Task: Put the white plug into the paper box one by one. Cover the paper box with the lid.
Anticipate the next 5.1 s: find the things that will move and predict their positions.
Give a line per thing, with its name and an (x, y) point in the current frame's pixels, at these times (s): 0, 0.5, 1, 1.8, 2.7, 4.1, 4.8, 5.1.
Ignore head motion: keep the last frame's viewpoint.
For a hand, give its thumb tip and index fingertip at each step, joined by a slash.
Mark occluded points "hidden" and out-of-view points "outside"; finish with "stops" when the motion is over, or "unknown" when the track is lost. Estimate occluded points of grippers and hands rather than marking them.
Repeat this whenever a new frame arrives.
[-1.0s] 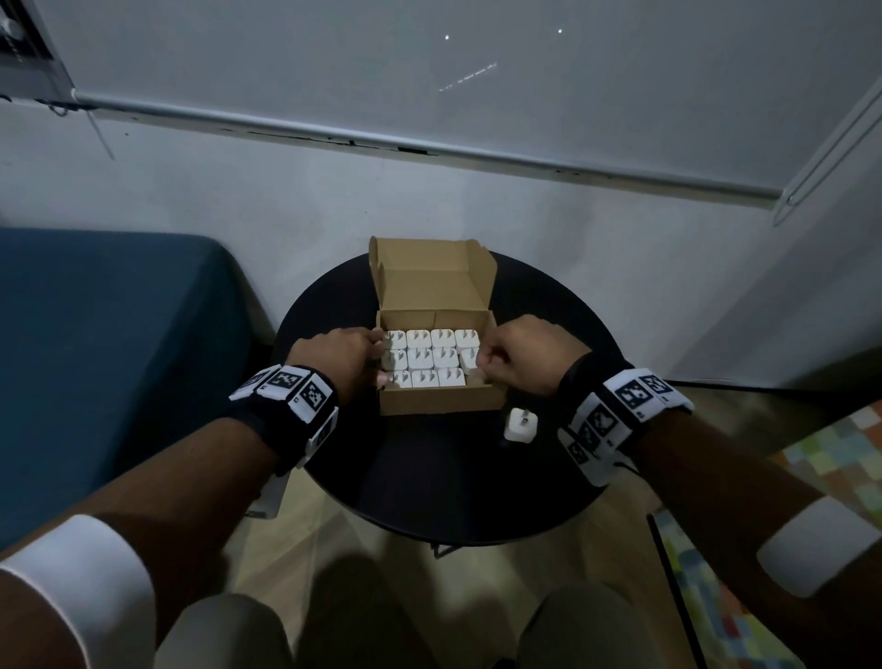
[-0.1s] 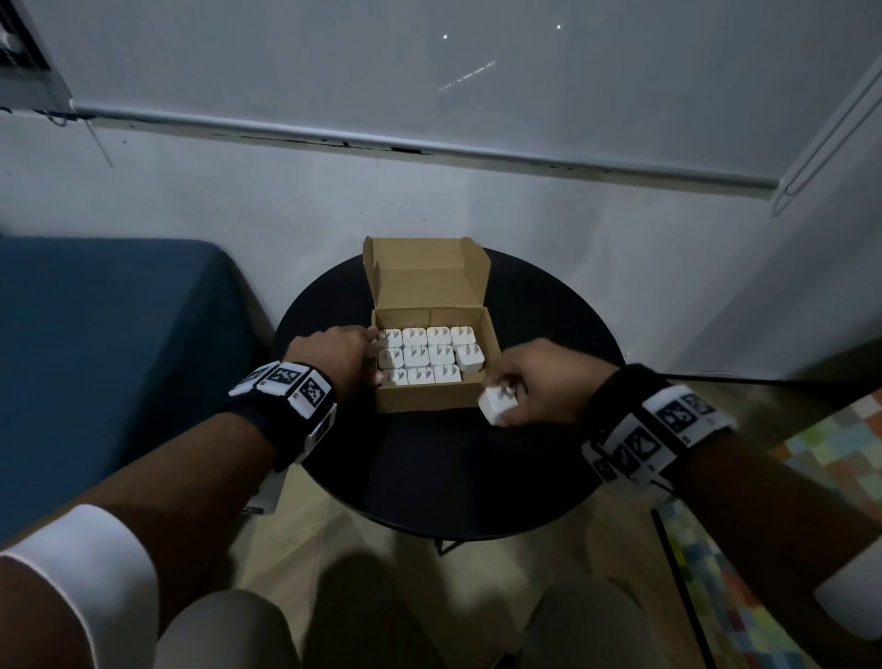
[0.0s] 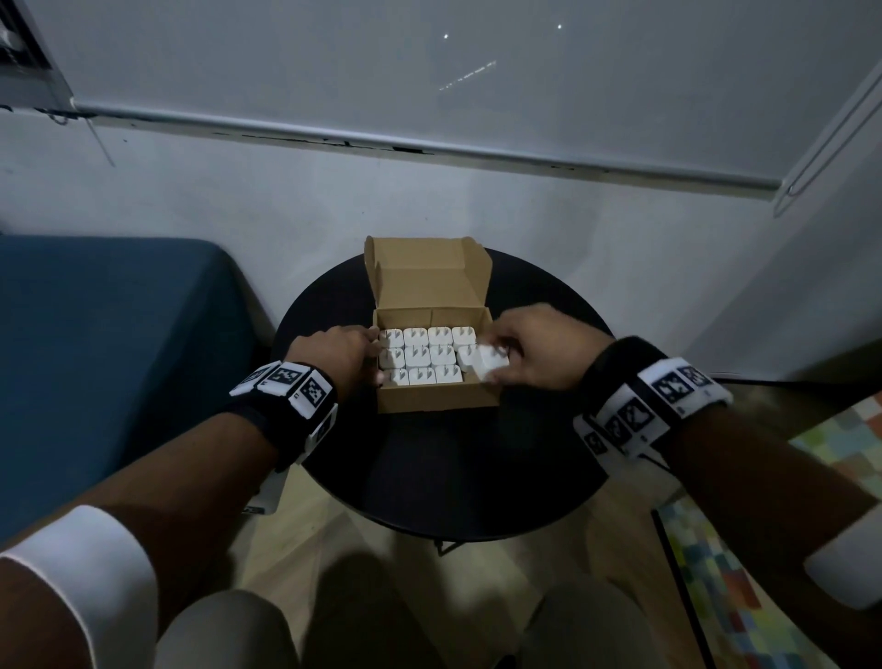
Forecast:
white cube plug: (489, 361) (470, 365) (467, 369) (474, 376) (474, 376) (474, 376) (474, 376) hidden
brown cardboard box with hinged lid: (433, 330) (433, 330) (433, 330) (433, 330) (433, 330) (431, 322) (444, 335) (448, 358)
left hand: (384, 378)/(382, 343) (384, 378)/(380, 348) (383, 377)/(381, 344) (380, 375)/(380, 347) (385, 376)/(386, 344) (375, 257)/(368, 269) (388, 305)/(397, 282) (371, 369)/(381, 308)
right hand: (485, 379)/(479, 345) (471, 376)/(468, 358) (476, 368)/(467, 364) (471, 376)/(461, 333) (414, 373)/(406, 355) (480, 272)/(478, 279) (511, 311)/(498, 294) (533, 365)/(495, 302)

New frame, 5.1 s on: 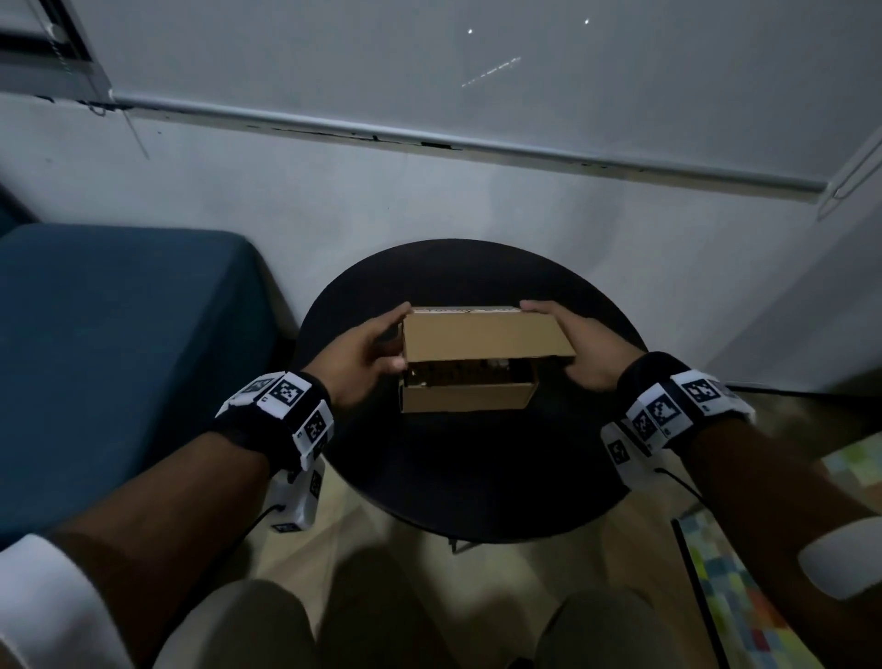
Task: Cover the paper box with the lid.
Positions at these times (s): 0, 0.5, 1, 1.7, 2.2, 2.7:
left hand: (398, 366)/(408, 305) (412, 361)/(415, 346) (425, 392)/(416, 360) (412, 425)/(414, 372) (408, 412)/(418, 362) (425, 401)/(427, 367)
right hand: (561, 368)/(524, 302) (525, 358)/(519, 337) (515, 378)/(518, 344) (524, 424)/(518, 352) (524, 422)/(519, 359) (529, 416)/(529, 365)

